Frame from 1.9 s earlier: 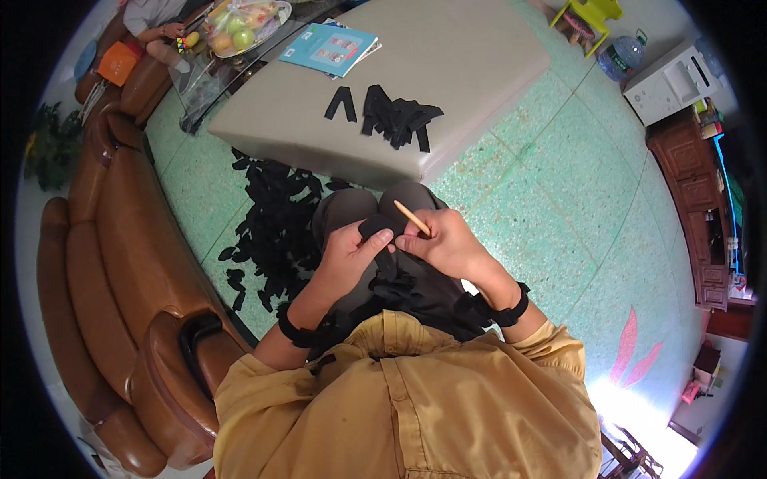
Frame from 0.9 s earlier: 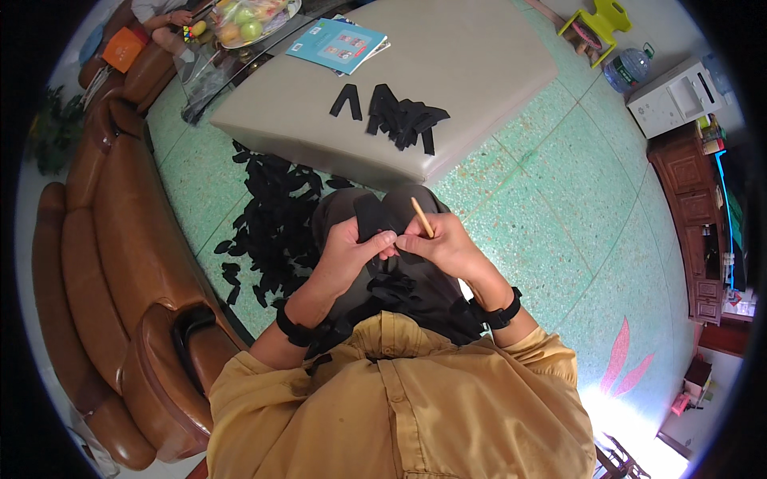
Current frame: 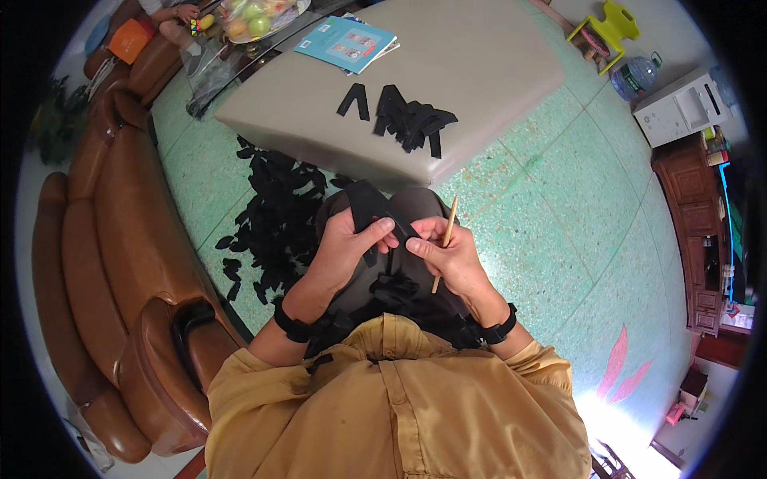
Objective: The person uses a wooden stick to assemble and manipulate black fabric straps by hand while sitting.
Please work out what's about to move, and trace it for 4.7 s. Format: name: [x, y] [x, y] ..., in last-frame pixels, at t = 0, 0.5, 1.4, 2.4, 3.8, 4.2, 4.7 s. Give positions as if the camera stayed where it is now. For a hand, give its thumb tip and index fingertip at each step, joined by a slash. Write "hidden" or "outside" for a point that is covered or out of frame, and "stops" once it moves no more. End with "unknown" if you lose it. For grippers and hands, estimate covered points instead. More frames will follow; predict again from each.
black fabric strap: [373, 207] [371, 205] [386, 216] [407, 213] [390, 215] [390, 221] [382, 223]
left hand: [389, 226]/[389, 229] [394, 233]/[391, 236] [401, 238]/[397, 232] [403, 234]/[398, 232] [400, 225]/[402, 229] [396, 221]/[402, 228] [386, 215]/[391, 219]
right hand: [411, 240]/[409, 232] [410, 240]/[409, 242] [416, 241]/[419, 235] [413, 233]/[423, 237] [411, 237]/[411, 246] [416, 239]/[416, 252] [412, 245]/[410, 258]

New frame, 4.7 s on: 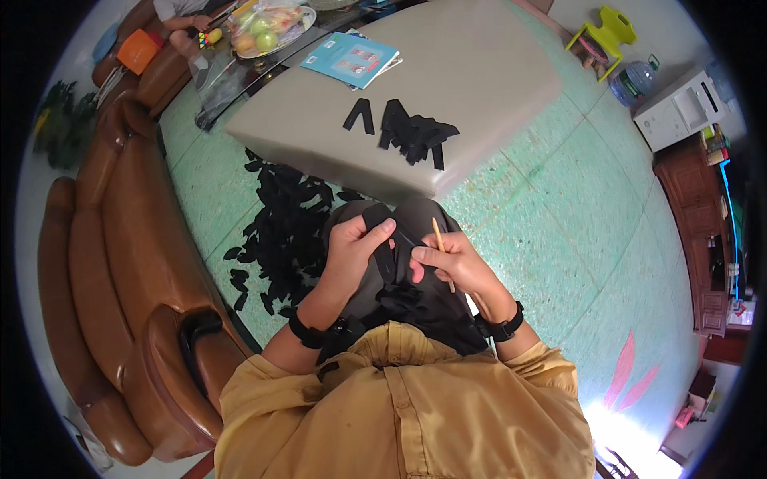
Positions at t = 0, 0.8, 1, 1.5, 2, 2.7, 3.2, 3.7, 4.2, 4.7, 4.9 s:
wooden stick: [443, 254] [446, 257] [448, 258] [444, 252] [444, 248] [438, 249] [434, 247] [439, 248] [424, 261] [440, 239] [435, 241]
black fabric strap: [388, 230] [384, 225] [384, 222] [385, 224] [397, 236] [400, 247] [398, 251] [403, 234] [400, 238] [400, 232] [392, 237]
left hand: [392, 223]/[397, 226] [394, 226]/[397, 233] [392, 233]/[394, 235] [390, 230]/[394, 239] [401, 255]/[401, 257] [389, 256]/[393, 260] [391, 263]/[386, 265] [403, 246]/[394, 244] [391, 239]/[391, 241] [393, 239]/[394, 230] [393, 250]/[397, 249]
right hand: [418, 251]/[416, 264] [414, 254]/[417, 263] [428, 242]/[421, 258] [416, 256]/[422, 259] [409, 248]/[415, 247] [413, 241]/[420, 247] [406, 246]/[417, 252] [412, 239]/[409, 242] [411, 242]/[412, 235] [410, 232]/[409, 232] [403, 236]/[402, 238]

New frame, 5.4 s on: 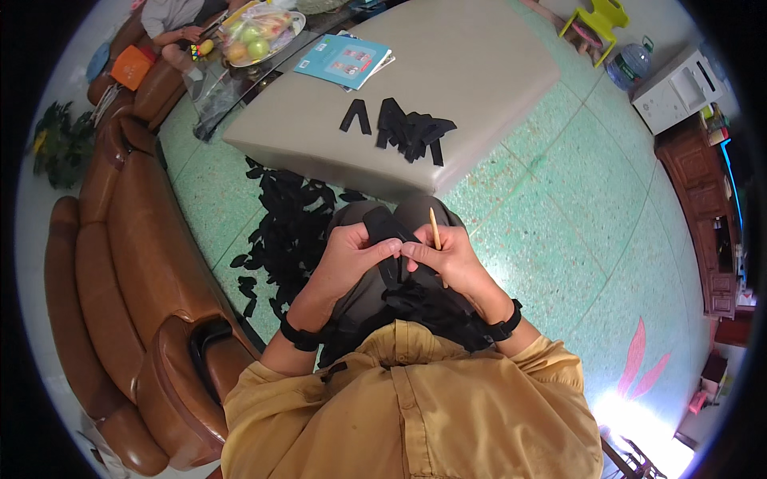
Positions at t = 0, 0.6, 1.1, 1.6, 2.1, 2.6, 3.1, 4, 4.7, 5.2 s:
wooden stick: [439, 247] [439, 250] [445, 258] [442, 247] [416, 244] [423, 233] [423, 236] [425, 209] [447, 157] [437, 251]
black fabric strap: [387, 231] [386, 230] [397, 236] [398, 241] [389, 253] [384, 239] [385, 230] [401, 227] [389, 119] [389, 119]
left hand: [394, 242]/[400, 242] [392, 230]/[393, 238] [395, 235]/[383, 251] [397, 252]/[379, 265] [386, 265]/[371, 266] [383, 248]/[365, 253] [383, 225]/[376, 236] [388, 258]/[386, 261] [363, 220]/[366, 211] [389, 289]/[394, 280]
right hand: [405, 247]/[407, 255] [407, 246]/[409, 255] [414, 255]/[418, 263] [409, 249]/[425, 258] [389, 232]/[409, 245] [396, 221]/[396, 233] [390, 229]/[407, 241] [395, 218]/[415, 231] [431, 144]/[432, 142] [426, 259]/[425, 262]

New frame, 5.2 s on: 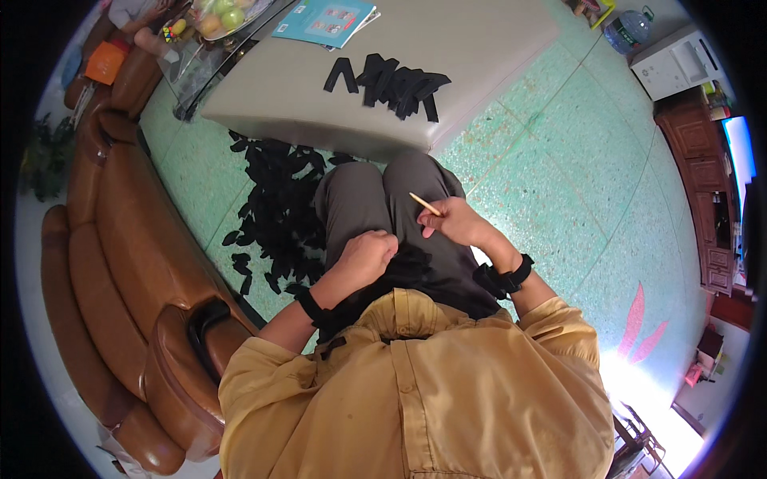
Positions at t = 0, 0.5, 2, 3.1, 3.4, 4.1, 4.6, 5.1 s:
wooden stick: [436, 212] [434, 204] [406, 205] [393, 181] [404, 187] [398, 198] [395, 182] [382, 190]
black fabric strap: [399, 254] [392, 228] [374, 187] [361, 162] [378, 171] [367, 186] [370, 180] [368, 177]
left hand: [387, 255]/[392, 245] [373, 225]/[381, 211] [361, 185]/[366, 174] [332, 158]/[342, 150] [353, 169]/[364, 159] [351, 180]/[353, 174] [342, 151]/[349, 155] [360, 159]/[357, 160]
right hand: [425, 221]/[423, 224] [413, 208]/[415, 219] [391, 202]/[396, 188] [391, 186]/[405, 184] [392, 188]/[409, 196] [382, 191]/[397, 204] [377, 178]/[388, 187] [377, 193]/[390, 199]

